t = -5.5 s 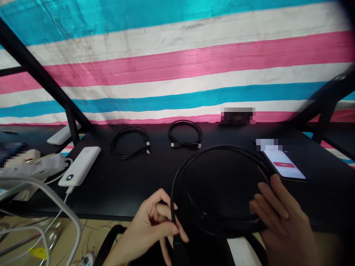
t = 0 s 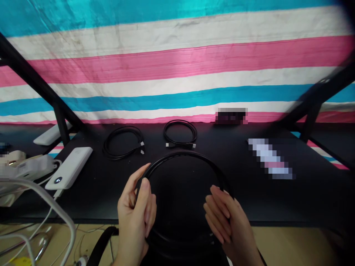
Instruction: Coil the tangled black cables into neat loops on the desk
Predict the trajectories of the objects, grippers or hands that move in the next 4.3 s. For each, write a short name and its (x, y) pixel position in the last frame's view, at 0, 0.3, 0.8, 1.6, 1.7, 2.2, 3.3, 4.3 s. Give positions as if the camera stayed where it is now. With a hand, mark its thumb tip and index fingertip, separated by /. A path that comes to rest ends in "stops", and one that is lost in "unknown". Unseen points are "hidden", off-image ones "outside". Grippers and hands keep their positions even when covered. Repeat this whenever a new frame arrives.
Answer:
large coiled black cable: (184, 202) (191, 198) (194, 199) (185, 195) (185, 194) (194, 212) (190, 211) (203, 186)
left hand: (148, 175)/(149, 165) (158, 182)/(164, 187) (164, 187)/(163, 211) (155, 175)/(153, 164) (154, 177)/(153, 164) (168, 185)/(174, 183) (156, 180)/(168, 188) (181, 199)/(190, 199)
right hand: (214, 185)/(226, 216) (220, 185)/(233, 218) (223, 189)/(235, 221) (214, 181)/(209, 180) (216, 182)/(211, 172) (215, 192)/(210, 173) (211, 189)/(200, 183) (231, 188)/(251, 229)

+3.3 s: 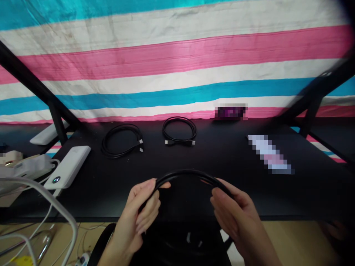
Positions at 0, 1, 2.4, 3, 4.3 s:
large coiled black cable: (190, 208) (203, 183) (191, 180) (173, 181) (178, 198)
left hand: (154, 178)/(167, 185) (180, 197)/(189, 196) (170, 193)/(168, 190) (156, 184)/(153, 180) (156, 181)/(156, 186)
right hand: (211, 186)/(199, 180) (231, 185)/(251, 225) (212, 182)/(227, 222) (194, 188)/(188, 187) (203, 190)/(194, 175)

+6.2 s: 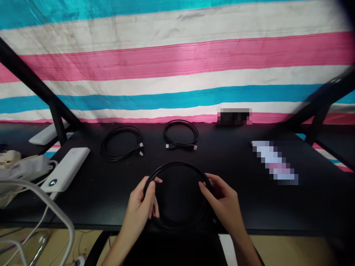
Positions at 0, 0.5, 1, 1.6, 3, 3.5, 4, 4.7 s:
large coiled black cable: (179, 195) (174, 194) (176, 198) (191, 215) (225, 215) (225, 212) (227, 217) (241, 224)
left hand: (155, 179)/(161, 182) (140, 195)/(151, 200) (158, 212)/(163, 206) (170, 227)/(177, 256) (182, 194)/(179, 181) (187, 202)/(194, 187) (199, 216)/(210, 194) outside/(204, 217)
right hand: (200, 183)/(200, 177) (197, 186)/(199, 172) (206, 216)/(207, 176) (222, 212)/(211, 212) (311, 249)/(266, 239) (277, 230)/(257, 233) (300, 257)/(248, 236) (326, 218)/(268, 223)

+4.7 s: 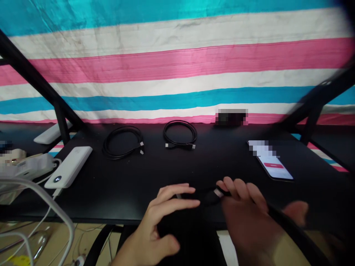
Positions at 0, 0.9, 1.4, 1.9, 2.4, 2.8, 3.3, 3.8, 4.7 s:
large coiled black cable: (233, 211) (173, 183) (181, 196) (184, 202) (182, 211) (187, 212) (182, 199) (171, 188) (179, 159)
left hand: (184, 245)/(200, 207) (147, 174)/(143, 203) (156, 176)/(154, 165) (145, 176)/(158, 175) (142, 182)/(140, 202) (148, 195)/(159, 209) (149, 180)/(158, 189) (133, 171)/(138, 185) (150, 170)/(156, 162)
right hand: (304, 202)/(258, 212) (189, 187)/(190, 183) (206, 183)/(198, 179) (204, 189)/(199, 188) (214, 194)/(197, 188) (225, 184)/(215, 203) (200, 192)/(197, 189) (189, 196)/(192, 207) (198, 152)/(197, 151)

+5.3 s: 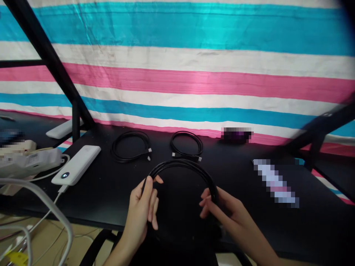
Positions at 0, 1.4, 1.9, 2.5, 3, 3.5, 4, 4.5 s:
large coiled black cable: (182, 199) (180, 201) (174, 202) (185, 209) (202, 219) (201, 229) (193, 229) (192, 253)
left hand: (152, 174)/(162, 181) (145, 182)/(146, 197) (134, 183)/(126, 217) (137, 181)/(134, 213) (153, 190)/(149, 221) (149, 198)/(138, 227) (132, 208)/(136, 235) (137, 224)/(137, 237)
right hand: (204, 197)/(201, 199) (208, 212)/(202, 222) (202, 232)/(205, 238) outside/(228, 220) (253, 211)/(239, 217) (247, 209)/(233, 234) (225, 201)/(206, 195) (216, 222)/outside

